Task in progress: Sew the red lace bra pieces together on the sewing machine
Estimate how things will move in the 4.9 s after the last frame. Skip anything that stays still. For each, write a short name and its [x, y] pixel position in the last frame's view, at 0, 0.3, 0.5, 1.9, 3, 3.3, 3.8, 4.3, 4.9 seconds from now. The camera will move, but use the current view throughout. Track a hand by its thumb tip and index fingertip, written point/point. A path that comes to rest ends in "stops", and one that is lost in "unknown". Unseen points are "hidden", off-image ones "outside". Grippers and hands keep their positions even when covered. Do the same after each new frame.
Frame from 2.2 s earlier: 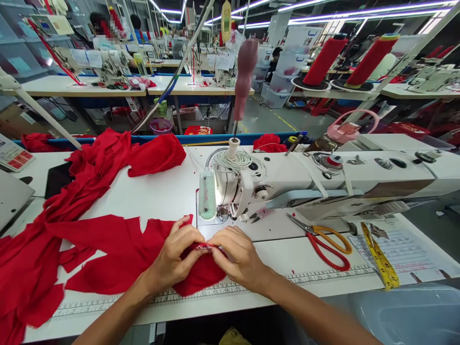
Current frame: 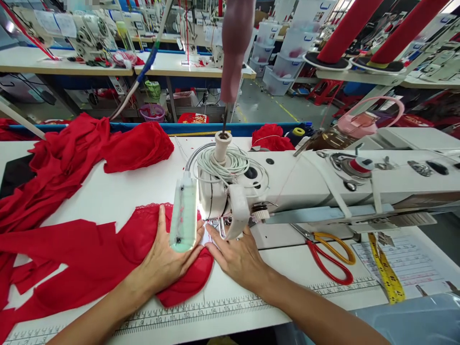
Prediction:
red lace bra: [133, 249] [139, 247] [138, 246] [140, 258] [141, 256] [134, 253] [134, 248] [136, 242] [138, 229]
left hand: [198, 245]/[207, 237] [197, 244]/[209, 229] [198, 241]/[207, 227] [204, 229]/[199, 239] [222, 262]/[218, 252] [208, 246]/[211, 236] [200, 241]/[211, 228] [195, 240]/[206, 230] [195, 220]/[195, 227]
right hand: [210, 241]/[207, 224] [211, 241]/[208, 224] [212, 240]/[209, 226] [220, 242]/[211, 240] [224, 246]/[212, 246] [223, 252]/[212, 252] [232, 251]/[209, 243] [231, 246]/[209, 237] [231, 241]/[220, 241]

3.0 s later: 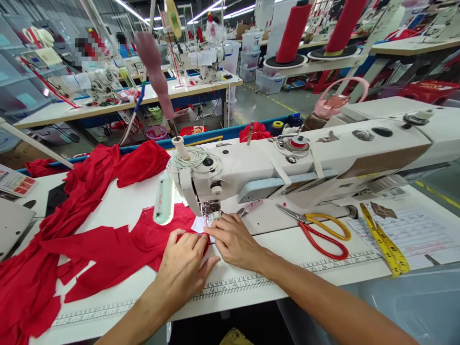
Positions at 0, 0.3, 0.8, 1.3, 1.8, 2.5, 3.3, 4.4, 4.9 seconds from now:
red lace bra: [146, 244] [141, 243] [142, 241] [143, 236] [145, 227] [132, 234] [143, 319] [198, 281] [199, 249]
left hand: [213, 246]/[210, 239] [202, 234]/[205, 226] [196, 232]/[205, 220] [193, 232]/[201, 223] [191, 216]/[193, 223] [185, 223]/[194, 220] outside/[172, 344] unknown
right hand: [217, 234]/[207, 236] [216, 239]/[207, 240] [225, 239]/[204, 233] [223, 234]/[204, 229] [226, 232]/[217, 233] [231, 222]/[218, 221] outside [260, 274]/[255, 271] [233, 268]/[212, 269]

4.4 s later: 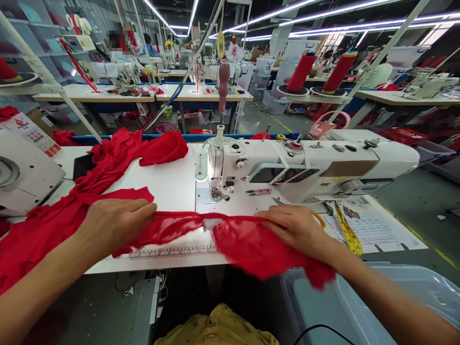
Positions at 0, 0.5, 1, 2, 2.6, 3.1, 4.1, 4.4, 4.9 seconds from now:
red lace bra: [214, 230] [216, 212] [215, 218] [214, 216] [215, 216] [215, 215] stops
right hand: [262, 224]/[257, 227] [240, 227]/[224, 226] [228, 230]/[222, 211] [221, 231]/[216, 209] [221, 232]/[217, 209] [222, 230]/[216, 210] [223, 220]/[218, 210] stops

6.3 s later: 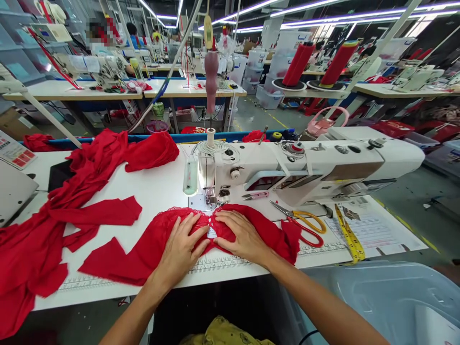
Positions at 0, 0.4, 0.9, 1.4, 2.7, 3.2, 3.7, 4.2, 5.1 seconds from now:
left hand: [206, 238]/[209, 227] [205, 237]/[209, 225] [215, 252]/[213, 233] [214, 251]/[213, 235] [205, 235]/[205, 221] [205, 235]/[207, 221] [205, 235]/[207, 223] [202, 239]/[206, 228] [200, 240]/[211, 232]
right hand: [216, 238]/[214, 219] [219, 235]/[213, 222] [214, 215]/[213, 219] [211, 214]/[212, 217] [212, 229]/[211, 218] [212, 229]/[211, 217] [212, 230]/[211, 218] [212, 232]/[210, 219] [217, 221]/[208, 217]

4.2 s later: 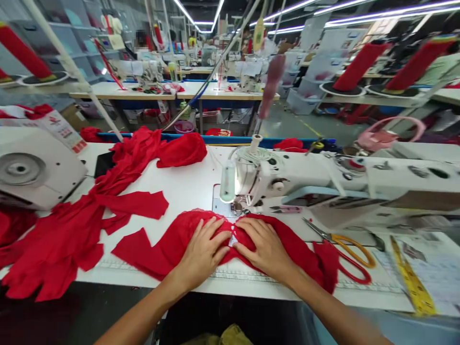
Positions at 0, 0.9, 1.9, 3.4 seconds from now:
right hand: [237, 241]/[236, 226] [244, 230]/[235, 224] [244, 216]/[240, 218] [239, 239]/[239, 225]

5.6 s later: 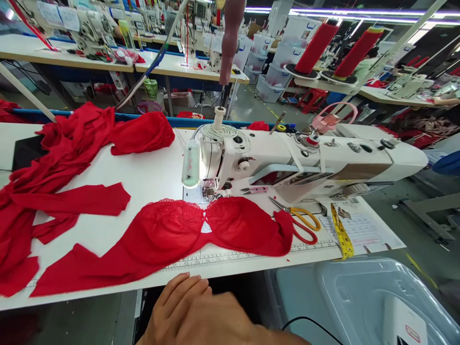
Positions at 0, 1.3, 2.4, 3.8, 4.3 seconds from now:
left hand: [196, 308]/[210, 293] [204, 255]/[205, 240] [201, 254]/[204, 237] [199, 253]/[205, 237] [203, 249]/[203, 233]
right hand: [186, 331]/[179, 308] [210, 228]/[203, 224] [211, 240]/[207, 222] [212, 239]/[207, 223] [223, 267]/[216, 234]

